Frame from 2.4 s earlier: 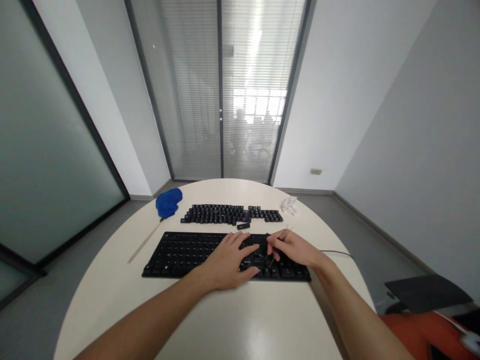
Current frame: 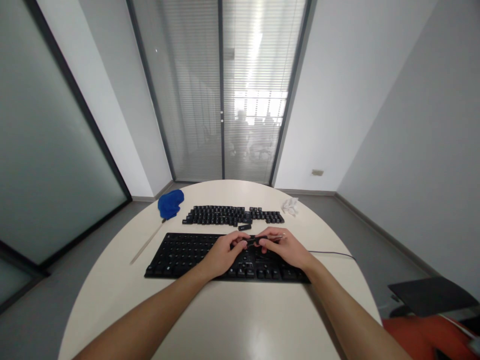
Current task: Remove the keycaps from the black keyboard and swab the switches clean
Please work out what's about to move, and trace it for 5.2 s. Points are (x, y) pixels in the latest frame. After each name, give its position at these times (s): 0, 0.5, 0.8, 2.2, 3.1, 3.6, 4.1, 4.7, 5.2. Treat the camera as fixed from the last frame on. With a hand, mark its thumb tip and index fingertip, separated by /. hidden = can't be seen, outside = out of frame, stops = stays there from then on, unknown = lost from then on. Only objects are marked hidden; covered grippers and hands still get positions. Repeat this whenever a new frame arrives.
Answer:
wire keycap puller: (269, 238) (272, 239) (272, 238) (268, 253) (298, 225) (297, 222) (295, 224) stops
small black keycap: (247, 243) (246, 241) (242, 237) (238, 234) (242, 236) (253, 224) (258, 224) (263, 224) (264, 224)
left hand: (247, 242)/(251, 240) (246, 237)/(251, 240) (245, 237)/(246, 234) (240, 232)/(242, 231) (245, 238)/(245, 237) (254, 225)/(255, 222) (265, 223)/(265, 223) stops
right hand: (259, 241)/(256, 241) (261, 243)/(258, 242) (268, 229)/(264, 240) (253, 259)/(254, 262) (298, 224)/(296, 225) (297, 223)/(294, 221) (293, 220)/(291, 220) stops

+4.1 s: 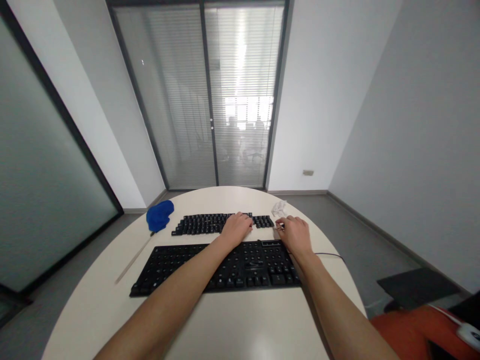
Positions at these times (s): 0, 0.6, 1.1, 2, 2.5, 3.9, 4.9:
black keyboard: (217, 266) (217, 266) (217, 266) (217, 266) (217, 266) (217, 266) (199, 266)
wire keycap puller: (281, 227) (280, 226) (279, 226) (279, 227) (279, 227) (276, 223) (249, 249)
left hand: (252, 229)/(252, 228) (247, 232)/(253, 227) (249, 230)/(253, 229) (252, 228)/(253, 228) (251, 230)/(253, 227) (249, 243)/(248, 236) (235, 290)/(242, 253)
right hand: (279, 224)/(278, 224) (277, 224)/(276, 225) (276, 224)/(275, 224) (277, 226)/(275, 226) (277, 227)/(275, 226) (275, 215)/(264, 218) (238, 238)/(245, 258)

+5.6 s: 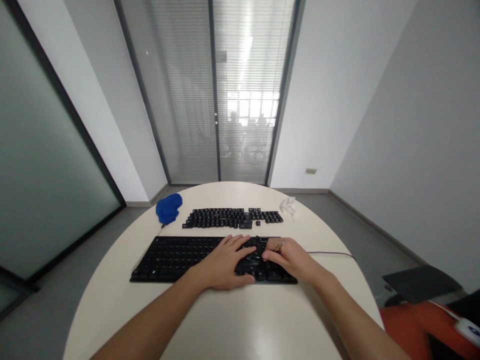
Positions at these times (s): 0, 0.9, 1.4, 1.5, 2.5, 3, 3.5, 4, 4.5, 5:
wire keycap puller: (273, 251) (277, 247) (279, 239) (279, 238) (278, 235) (274, 237) (274, 239) (272, 240) (272, 238) (272, 235)
black keycap: hidden (267, 267) (267, 263) (264, 257) (258, 247) stops
left hand: (252, 283)/(257, 249) (253, 283)/(257, 249) (257, 274)/(258, 250) (257, 266)/(258, 248) (255, 251)/(257, 245) stops
right hand: (259, 253)/(264, 261) (269, 251)/(269, 259) (271, 240)/(268, 249) (270, 238)/(265, 244) (265, 236)/(257, 240) (263, 237)/(256, 242) (262, 239)/(254, 239) (260, 241)/(253, 238) (261, 239)/(256, 242) (262, 236)/(261, 246)

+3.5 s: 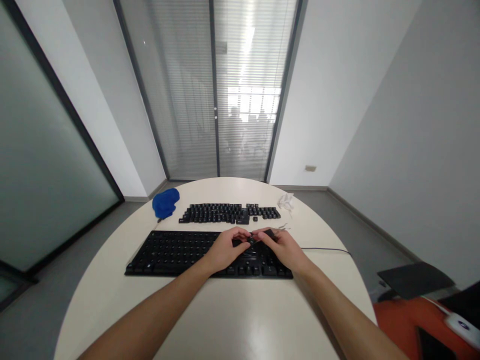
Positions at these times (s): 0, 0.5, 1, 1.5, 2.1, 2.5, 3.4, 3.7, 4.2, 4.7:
wire keycap puller: (270, 234) (268, 235) (268, 233) (269, 230) (268, 231) (268, 231) (266, 243) (286, 225) (275, 223) (274, 221)
black keycap: (251, 242) (250, 242) (251, 242) (252, 243) (256, 249) (255, 250) (253, 242) (271, 221) (268, 221) (267, 220)
left hand: (249, 244)/(251, 237) (249, 243)/(252, 237) (251, 246)/(254, 238) (250, 245)/(256, 241) (257, 252)/(259, 249) (258, 253)/(258, 250) (254, 248)/(251, 240) (256, 261)/(259, 242) (257, 262)/(261, 252) (258, 262)/(261, 252)
right hand: (258, 234)/(250, 233) (256, 236)/(249, 233) (257, 233)/(252, 237) (258, 231)/(257, 240) (258, 233)/(256, 237) (258, 232)/(256, 237) (255, 247)/(251, 243) (275, 224)/(272, 220) (272, 223)/(270, 222) (272, 222)/(270, 217)

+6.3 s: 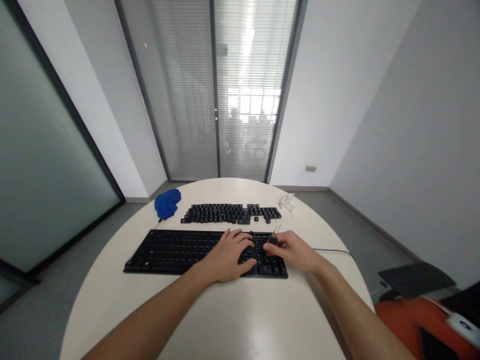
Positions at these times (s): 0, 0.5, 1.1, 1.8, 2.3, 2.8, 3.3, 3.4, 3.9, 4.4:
black keycap: (268, 260) (265, 255) (254, 247) (253, 244) (254, 244) (253, 244) (254, 248) (253, 248) (251, 240) (259, 235)
left hand: (254, 263)/(256, 249) (255, 261)/(257, 249) (252, 252)/(252, 247) (251, 244)/(255, 240) (251, 248)/(254, 241) (252, 247)/(254, 242) (252, 251)/(259, 245) (254, 252)/(258, 247) (251, 246)/(249, 239) (254, 253)/(252, 237)
right hand: (264, 246)/(269, 256) (266, 234)/(266, 243) (257, 237)/(257, 246) (262, 232)/(252, 235) (261, 232)/(252, 232) (260, 232)/(250, 234) (258, 234)/(251, 234) (257, 234)/(251, 237) (256, 240)/(253, 236) (262, 238)/(258, 233)

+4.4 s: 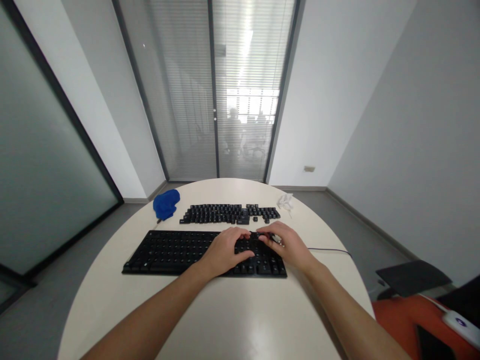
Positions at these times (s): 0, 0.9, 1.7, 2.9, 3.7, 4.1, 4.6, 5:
wire keycap puller: (275, 239) (282, 223) (292, 218) (276, 241) (277, 232) stops
black keycap: (257, 235) (273, 220) stops
black keycap: hidden hidden hidden (270, 259) (267, 247) (262, 242) (264, 237) (263, 238)
left hand: (252, 254)/(251, 237) (252, 259)/(255, 244) (257, 275)/(260, 243) (253, 274)/(255, 243) (254, 268)/(256, 243) stops
right hand: (261, 238)/(256, 233) (279, 224)/(276, 219) (283, 214)/(279, 210) (267, 244)/(270, 256) (268, 233)/(263, 241) (267, 237)/(259, 234) stops

